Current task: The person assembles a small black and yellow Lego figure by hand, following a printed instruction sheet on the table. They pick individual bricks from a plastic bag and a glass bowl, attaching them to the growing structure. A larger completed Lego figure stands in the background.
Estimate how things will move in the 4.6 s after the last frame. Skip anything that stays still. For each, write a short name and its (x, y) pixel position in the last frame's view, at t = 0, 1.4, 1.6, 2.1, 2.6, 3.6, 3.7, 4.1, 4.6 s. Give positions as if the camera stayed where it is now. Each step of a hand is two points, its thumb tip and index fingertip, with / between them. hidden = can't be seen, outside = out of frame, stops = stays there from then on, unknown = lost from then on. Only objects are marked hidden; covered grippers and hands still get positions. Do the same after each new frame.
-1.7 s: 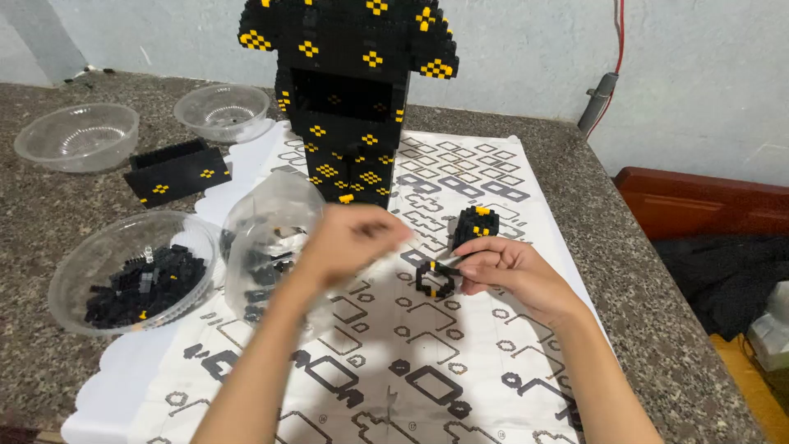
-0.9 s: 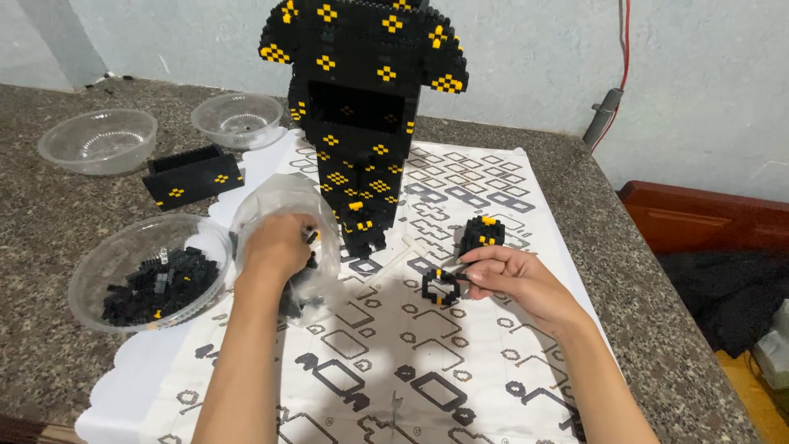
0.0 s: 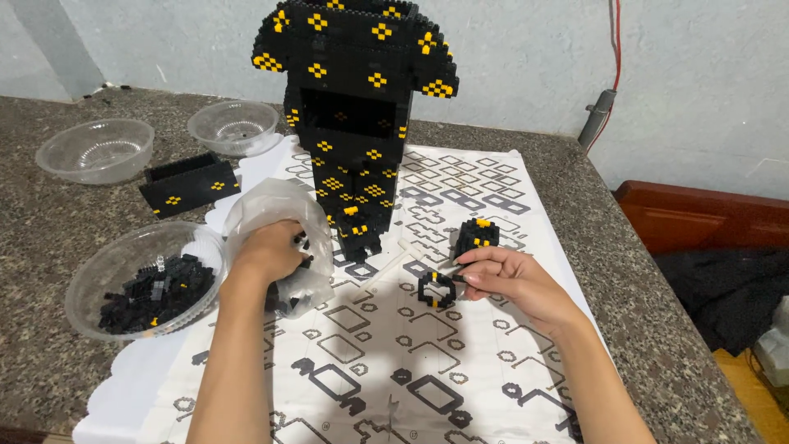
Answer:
clear plastic bag of bricks: (281, 247) (282, 247) (283, 252) (278, 257) (268, 248) (271, 260) stops
left hand: (301, 257)/(305, 232) (266, 300)/(301, 258) (269, 303)/(289, 272) (264, 322)/(265, 291) (261, 303)/(263, 252) (273, 292)/(269, 268) (275, 293)/(268, 272) (273, 287)/(280, 282) (250, 304)/(276, 271)

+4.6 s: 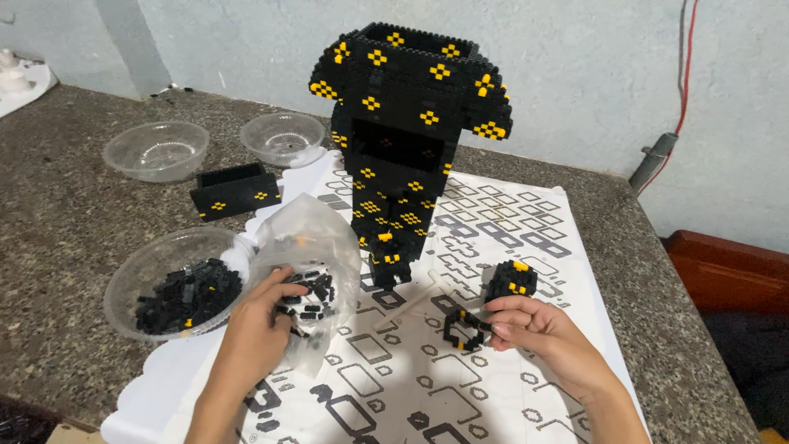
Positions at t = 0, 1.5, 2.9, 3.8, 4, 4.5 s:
small black brick piece: hidden hidden hidden (505, 337) (502, 334) (518, 323)
left hand: (277, 322)/(305, 292) (325, 308)/(338, 288) (338, 292)/(345, 293) (493, 332)/(506, 322) (496, 324)/(505, 320) (466, 287)/(472, 288)
right hand: (497, 327)/(484, 308) (509, 312)/(491, 304) (514, 305)/(493, 309) (506, 301)/(477, 306) (506, 322)/(483, 304) (511, 336)/(491, 292)

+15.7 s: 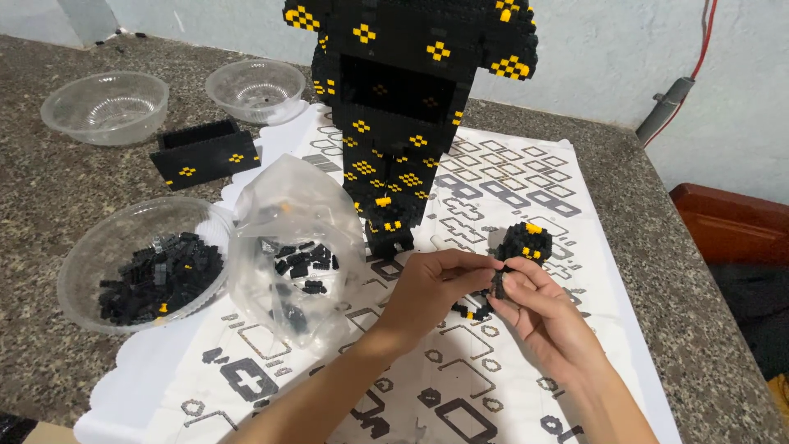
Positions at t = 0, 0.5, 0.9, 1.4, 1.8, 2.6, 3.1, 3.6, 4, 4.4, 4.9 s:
small black brick piece: (499, 282) (499, 287) (499, 291) (498, 292) (496, 282) (491, 286) (472, 318) (453, 351) (456, 345) (455, 348) (460, 351)
left hand: (490, 275)/(500, 265) (489, 275)/(499, 270) (491, 278)/(497, 275) (488, 282)/(492, 278) (489, 281)/(492, 274) (485, 286)/(490, 280) (465, 315)/(473, 305) (422, 302)/(393, 276) (409, 355)/(401, 366) (401, 380)/(400, 360) (414, 396)/(398, 413)
right hand: (506, 285)/(507, 264) (506, 287)/(501, 263) (504, 287)/(496, 265) (504, 290)/(495, 261) (496, 289)/(494, 255) (490, 296)/(485, 271) (473, 326)/(459, 296) (468, 356)/(460, 341) (473, 354)/(476, 350) (470, 355)/(475, 354) (476, 353)/(484, 352)

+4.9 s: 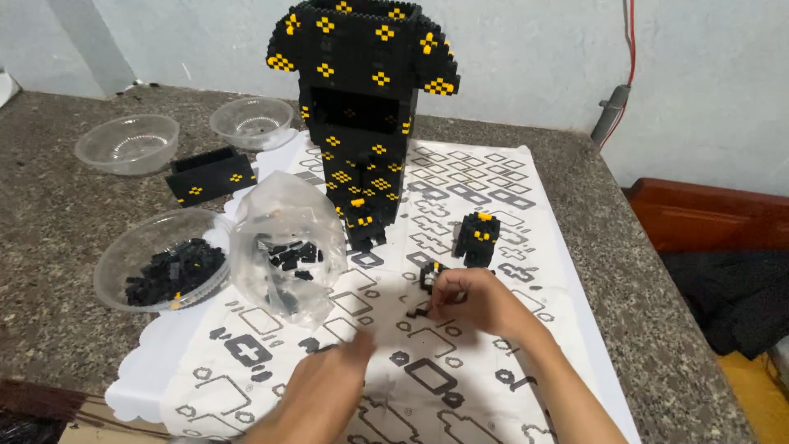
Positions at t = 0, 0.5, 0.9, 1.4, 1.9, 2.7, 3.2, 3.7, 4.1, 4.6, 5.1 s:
small black brick piece: (418, 313) (421, 319) (453, 327) (501, 305) (487, 294) (486, 274) stops
left hand: (375, 342)/(368, 365) (379, 339)/(373, 338) (391, 329)/(381, 373) (367, 286)/(380, 283) (478, 301)/(481, 287) (474, 277)/(473, 272) stops
right hand: (432, 315)/(436, 312) (434, 315)/(439, 315) (469, 328)/(475, 319) (516, 305)/(522, 298) (502, 299)/(508, 281) (500, 279)/(507, 262) (501, 277)/(503, 262) (502, 276)/(504, 261) (501, 283)/(502, 262) stops

